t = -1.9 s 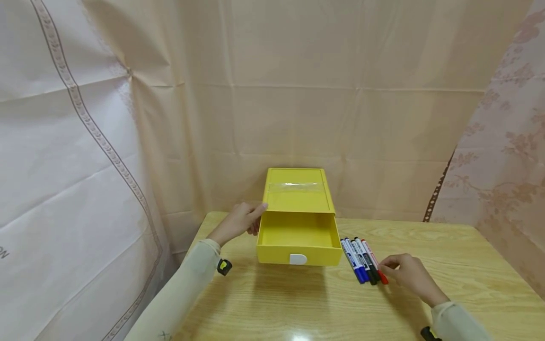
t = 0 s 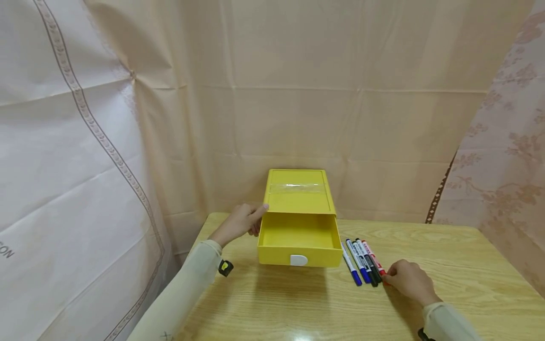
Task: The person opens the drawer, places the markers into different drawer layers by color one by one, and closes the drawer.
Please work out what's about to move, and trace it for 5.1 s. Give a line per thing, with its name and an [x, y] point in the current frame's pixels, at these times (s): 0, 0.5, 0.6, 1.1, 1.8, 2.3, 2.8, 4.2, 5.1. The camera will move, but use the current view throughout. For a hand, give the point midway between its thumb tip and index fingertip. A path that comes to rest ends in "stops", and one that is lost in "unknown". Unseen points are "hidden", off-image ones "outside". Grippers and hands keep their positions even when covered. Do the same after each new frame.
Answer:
red marker: [375, 261] [377, 261] [377, 261] [380, 261] [381, 256] [381, 255] [379, 251] [374, 242] [368, 238]
right hand: [386, 280] [388, 280] [388, 280] [392, 281] [393, 278] [393, 275] [392, 272] [387, 264] [381, 259]

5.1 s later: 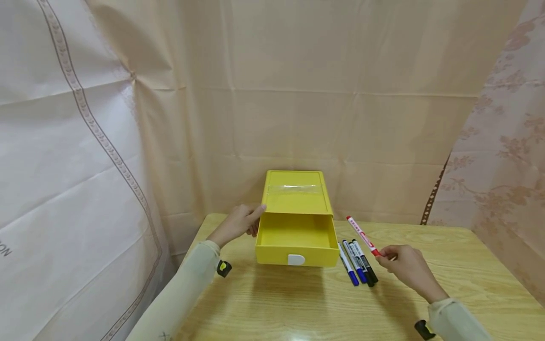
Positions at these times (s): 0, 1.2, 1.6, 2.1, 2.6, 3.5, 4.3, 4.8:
red marker: [364, 238] [362, 233] [360, 231] [357, 230] [354, 228] [350, 227] [345, 226] [341, 226]
right hand: [377, 258] [375, 254] [373, 253] [370, 253] [367, 252] [365, 250] [361, 248] [357, 249]

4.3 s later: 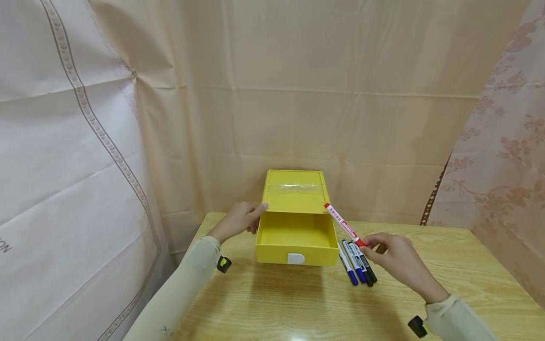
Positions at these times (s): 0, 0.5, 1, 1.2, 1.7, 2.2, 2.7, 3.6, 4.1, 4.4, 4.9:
red marker: [345, 225] [341, 226] [335, 226] [332, 225] [327, 223] [325, 221] [321, 219] [312, 219] [305, 230] [305, 245] [304, 234]
right hand: [360, 248] [356, 248] [351, 247] [350, 246] [345, 245] [343, 242] [340, 241] [333, 240] [329, 244] [329, 243] [333, 237]

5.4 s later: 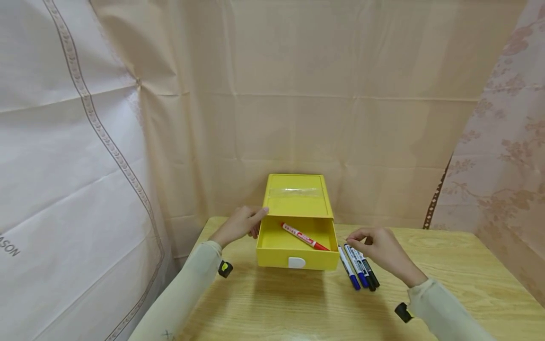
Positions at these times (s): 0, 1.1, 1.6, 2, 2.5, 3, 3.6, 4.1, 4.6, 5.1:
right hand: [347, 242] [371, 261] [369, 263] [361, 265] [346, 273] [331, 276] [314, 275] [304, 269] [300, 266] [299, 265]

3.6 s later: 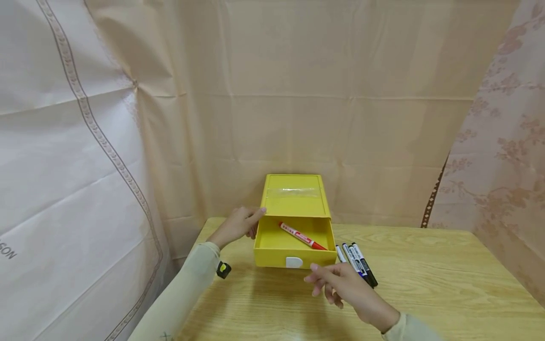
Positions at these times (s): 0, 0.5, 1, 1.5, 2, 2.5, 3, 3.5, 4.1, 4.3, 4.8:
yellow drawer with white tab: [295, 248] [295, 248] [295, 248] [295, 248] [295, 243] [295, 236] [294, 230] [296, 227] stops
right hand: [311, 275] [302, 269] [297, 266] [296, 265] [297, 258] [296, 246] [296, 238] [297, 232] stops

